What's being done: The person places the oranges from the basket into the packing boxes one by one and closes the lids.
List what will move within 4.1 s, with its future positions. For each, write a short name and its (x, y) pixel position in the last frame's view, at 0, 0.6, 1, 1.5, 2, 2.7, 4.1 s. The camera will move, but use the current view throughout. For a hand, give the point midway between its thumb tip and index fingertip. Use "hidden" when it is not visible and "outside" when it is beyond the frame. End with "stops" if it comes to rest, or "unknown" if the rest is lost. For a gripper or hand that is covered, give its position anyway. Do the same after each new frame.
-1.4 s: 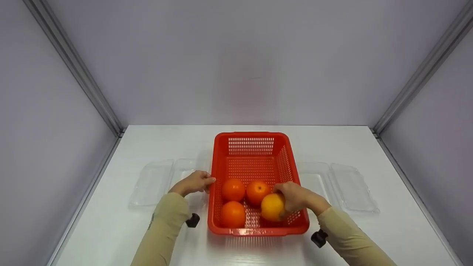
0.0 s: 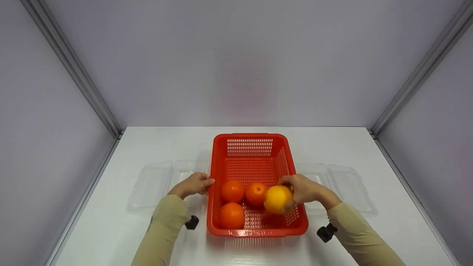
yellowish orange: (279, 199) (282, 194) (284, 188) (287, 181) (294, 175) (310, 169) (310, 181)
right hand: (280, 199) (283, 193) (283, 187) (285, 179) (294, 171) (308, 165) (308, 175)

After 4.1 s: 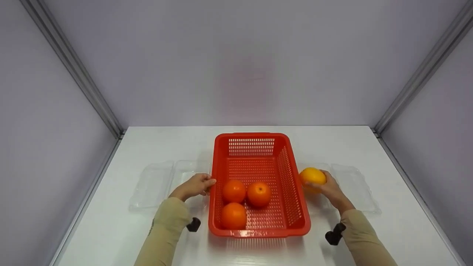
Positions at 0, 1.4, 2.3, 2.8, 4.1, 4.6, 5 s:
yellowish orange: (313, 180) (316, 196) (316, 193) (317, 189) stops
right hand: (311, 174) (311, 190) (311, 185) (313, 173) (303, 165) (297, 161) (288, 160)

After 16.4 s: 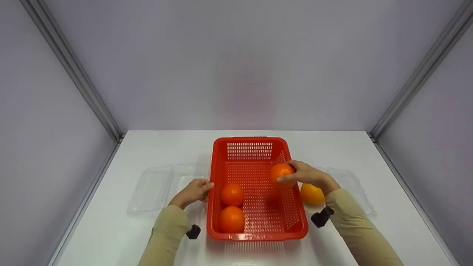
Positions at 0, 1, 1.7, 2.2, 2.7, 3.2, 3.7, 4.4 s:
deep orange-colored orange: hidden (287, 174) (292, 172) (296, 171) (299, 171) (302, 171) (307, 170) (313, 172)

